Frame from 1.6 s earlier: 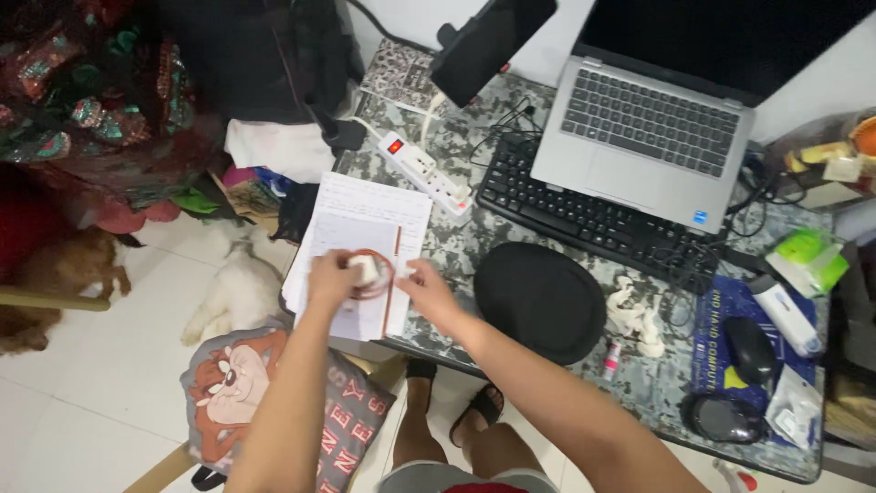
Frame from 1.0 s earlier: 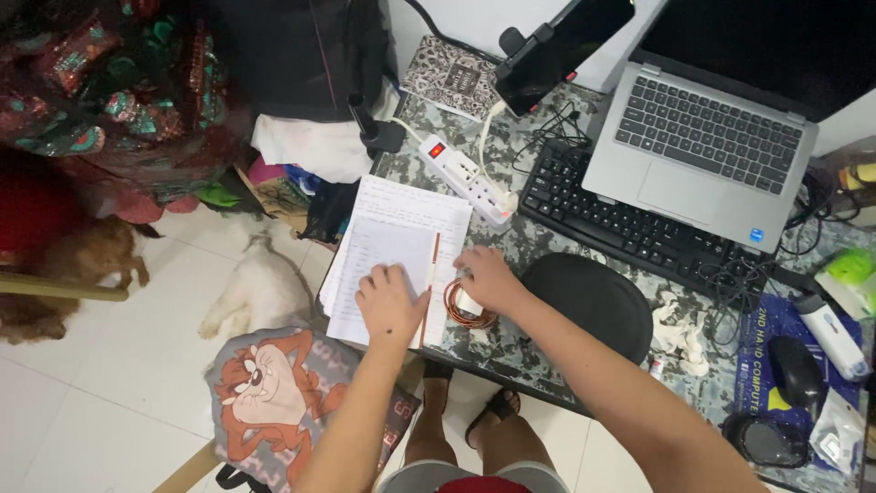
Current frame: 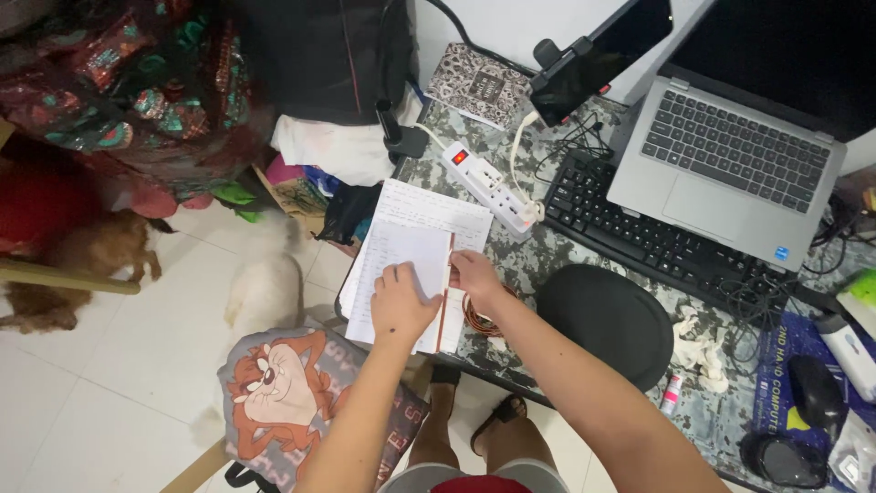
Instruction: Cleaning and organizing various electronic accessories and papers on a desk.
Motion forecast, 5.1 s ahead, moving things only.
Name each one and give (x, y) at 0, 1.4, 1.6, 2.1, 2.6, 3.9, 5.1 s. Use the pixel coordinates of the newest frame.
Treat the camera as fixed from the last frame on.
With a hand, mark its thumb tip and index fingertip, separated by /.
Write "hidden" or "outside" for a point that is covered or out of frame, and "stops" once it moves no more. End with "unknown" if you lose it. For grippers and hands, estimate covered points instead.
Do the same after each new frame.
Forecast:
brown notebook: (404, 285) (334, 315) (411, 319) (517, 316) (431, 268) (399, 208) (399, 208)
handwritten sheet of paper: (431, 219) (431, 219) (431, 219) (403, 262) (314, 171) (353, 235) (362, 265)
left hand: (441, 301)/(407, 266) (289, 317)/(282, 301) (332, 273)/(339, 274) (368, 255)/(349, 254) (266, 213)/(254, 206) (297, 246)/(279, 210) (328, 254)/(316, 230)
right hand: (453, 255)/(445, 259) (366, 329)/(362, 275) (437, 330)/(440, 299) (539, 329)/(550, 300) (452, 274)/(464, 247) (408, 214)/(404, 180) (393, 265)/(390, 254)

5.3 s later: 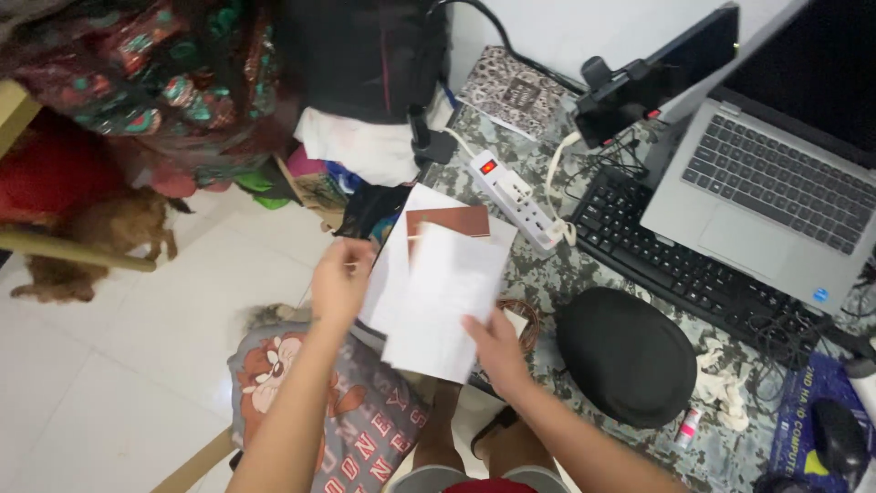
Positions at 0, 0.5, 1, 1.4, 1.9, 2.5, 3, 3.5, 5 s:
brown notebook: (449, 223) (464, 256) (447, 263) (436, 266) (463, 268) (462, 273) (462, 273) (462, 273) (420, 227)
handwritten sheet of paper: (445, 303) (549, 318) (511, 283) (469, 266) hidden hidden hidden hidden hidden
stack of white papers: (400, 267) (400, 267) (400, 267) (400, 267) (400, 267) (400, 267) (400, 267) (400, 267) (427, 278)
black-and-white patterned notebook: (511, 93) (511, 93) (511, 93) (511, 93) (511, 93) (502, 81) (506, 77) (451, 217) (409, 275)
left hand: (367, 252)/(364, 244) (501, 264)/(479, 250) (404, 265)/(401, 266) (424, 268)/(420, 273) (470, 194)/(466, 191) (542, 137)/(534, 89) (509, 111)/(513, 108) (364, 195)/(419, 182) (395, 278)/(370, 264)
right hand: (460, 322)/(456, 312) (561, 339)/(559, 335) (520, 296)/(523, 290) (459, 274)/(466, 266) (496, 278)/(500, 268) (508, 276)/(503, 267) (511, 293)/(501, 288) (525, 242)/(497, 240) (431, 308)/(454, 272)

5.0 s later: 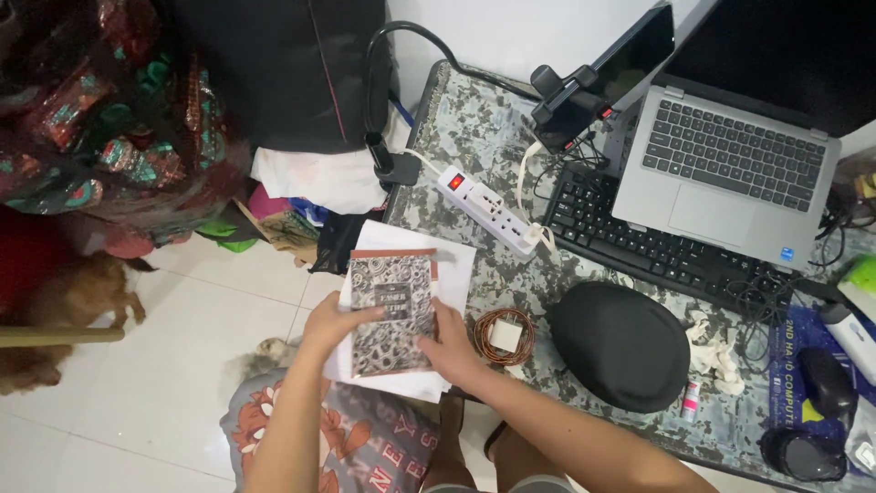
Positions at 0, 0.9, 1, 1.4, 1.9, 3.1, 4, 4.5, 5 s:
brown notebook: (394, 260) (296, 460) (334, 459) outside outside outside hidden hidden hidden
stack of white papers: (411, 312) (277, 441) (314, 449) (301, 432) stops
black-and-white patterned notebook: (391, 315) (271, 492) (317, 487) outside outside hidden hidden hidden hidden
large black oval case: (619, 345) (624, 347) (629, 344) (617, 357) (595, 440) outside hidden hidden hidden
crumpled white tissue: (716, 356) (716, 356) (716, 356) (716, 356) (716, 356) (694, 349) (525, 127) (501, 142) (448, 125)
left hand: (378, 317)/(351, 305) outside/(258, 490) outside (525, 467)/(510, 434) outside/(518, 451) (346, 415)/(305, 415) (443, 216)/(436, 194) (436, 197)/(454, 159) (455, 186)/(469, 173)
right hand: (421, 339)/(437, 298) (662, 327)/(662, 309) (670, 330)/(675, 312) (662, 361)/(677, 328) outside/(644, 439) (705, 358)/(704, 344) (533, 131)/(524, 118) (504, 150)/(498, 147) (481, 147)/(458, 130)

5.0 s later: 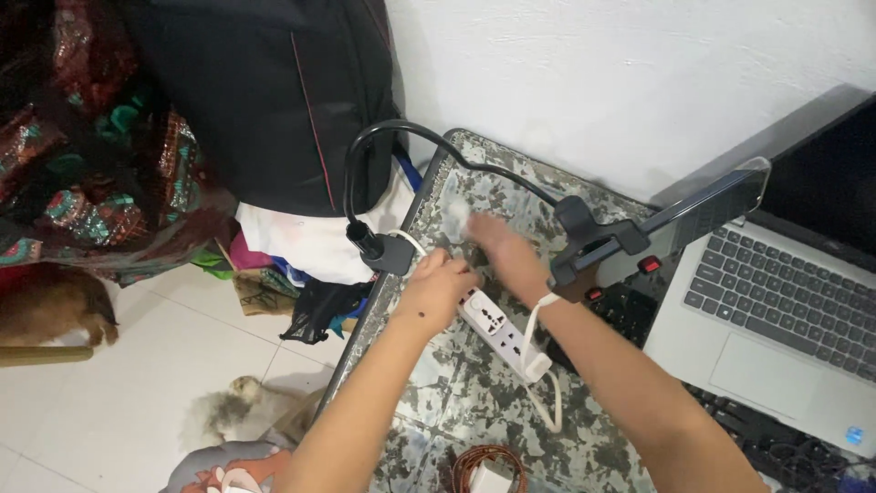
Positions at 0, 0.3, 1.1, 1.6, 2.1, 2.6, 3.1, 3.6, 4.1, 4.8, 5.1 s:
crumpled white tissue: (458, 219) (486, 165) (459, 272) (471, 242) (501, 150) (411, 371) (573, 201) hidden hidden (493, 326) (428, 419)
white power strip: (495, 327) (483, 343) (435, 350) (433, 349) (436, 341) (464, 309) (454, 336) (428, 352) (444, 338) stops
left hand: (457, 303)/(474, 288) (445, 322)/(472, 298) (403, 311)/(428, 283) (405, 310)/(429, 281) (414, 303)/(431, 270) (431, 283)/(450, 250) (401, 310)/(442, 276) (405, 316)/(432, 289) (408, 307)/(438, 285) (404, 314)/(433, 289) (406, 314)/(434, 288)
right hand: (492, 247)/(469, 226) (510, 196)/(495, 181) (478, 275)/(469, 268) (479, 266)/(468, 251) (510, 181)/(505, 150) (420, 382)/(408, 374) (503, 250)/(506, 227) (449, 354)/(440, 328) (451, 363)/(445, 344) (508, 352)/(502, 338) (471, 423)/(454, 404)

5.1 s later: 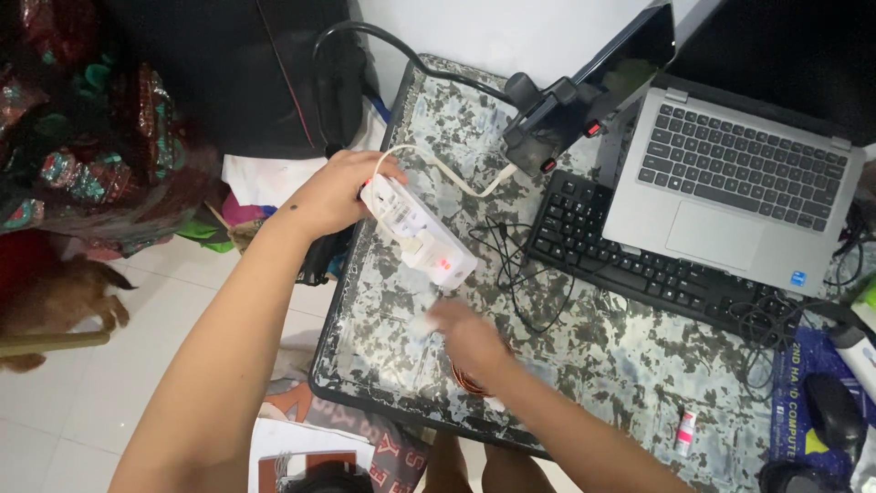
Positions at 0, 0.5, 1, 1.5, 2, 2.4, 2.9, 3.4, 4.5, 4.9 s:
white charger with coiled copper cable: (469, 381) (469, 381) (469, 381) (469, 381) (469, 381) (492, 351) (457, 378) (246, 482) (312, 463) (312, 463)
crumpled white tissue: (424, 325) (375, 354) (373, 402) (591, 358) (640, 337) (649, 348) (649, 348) (649, 348) (661, 346) (634, 320)
white power strip: (418, 231) (427, 246) (465, 226) (446, 261) (453, 240) (453, 240) (453, 240) (453, 240) (453, 240) (475, 247)
left hand: (382, 210)/(402, 179) (386, 231)/(413, 196) (424, 204)/(442, 190) (419, 233)/(441, 222) (418, 253)/(415, 208) (506, 375)/(477, 324) (474, 406)/(444, 371) (269, 479)/(228, 486) (522, 444)/(519, 430) (505, 309)/(489, 298)
right hand: (461, 317)/(444, 303) (406, 371)/(383, 344) (401, 417)/(384, 400) (636, 396)/(619, 373) (647, 388)/(642, 362) (498, 361)/(511, 330) (466, 395)/(461, 363) outside/(348, 485) (646, 390)/(655, 366) (622, 346)/(632, 321)

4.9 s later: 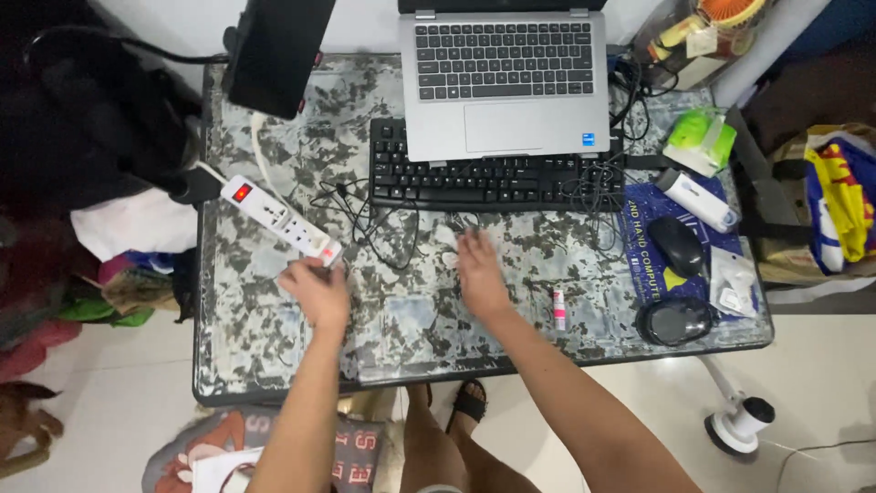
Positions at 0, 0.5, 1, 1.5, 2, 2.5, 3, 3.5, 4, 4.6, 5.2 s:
crumpled white tissue: (468, 236) (367, 366) (720, 211) (752, 229) stops
white power strip: (281, 220) (287, 177) (307, 178) (307, 178) (307, 178) (307, 178) (307, 178) (307, 178) (307, 178) hidden hidden
small glossy black pouch: (675, 320) (675, 320) (675, 320) (675, 315) (675, 308) (494, 300) (532, 316) (531, 262) (724, 161) outside outside
orange and yellow mini fan: (732, 10) (732, 10) (732, 10) (732, 10) (732, 10) (732, 10) (732, 10) (732, 10) (732, 10) (714, 35) (706, 41)
left hand: (337, 268)/(314, 263) (344, 210)/(319, 212) (433, 254)/(425, 238) (433, 224)/(419, 194) (590, 298)/(586, 281) (488, 261)/(517, 258) (530, 277)/(554, 273) (555, 201)/(569, 218) (732, 83)/(717, 82) (710, 27)/outside (729, 34)/outside
right hand: (463, 262)/(461, 237) (378, 377)/(361, 360) (730, 224)/(727, 199) (676, 258)/(719, 239) (653, 310)/(709, 297) (705, 268)/(704, 258) (543, 329)/(590, 248) (632, 252)/(649, 213) (755, 156)/(760, 140) outside outside

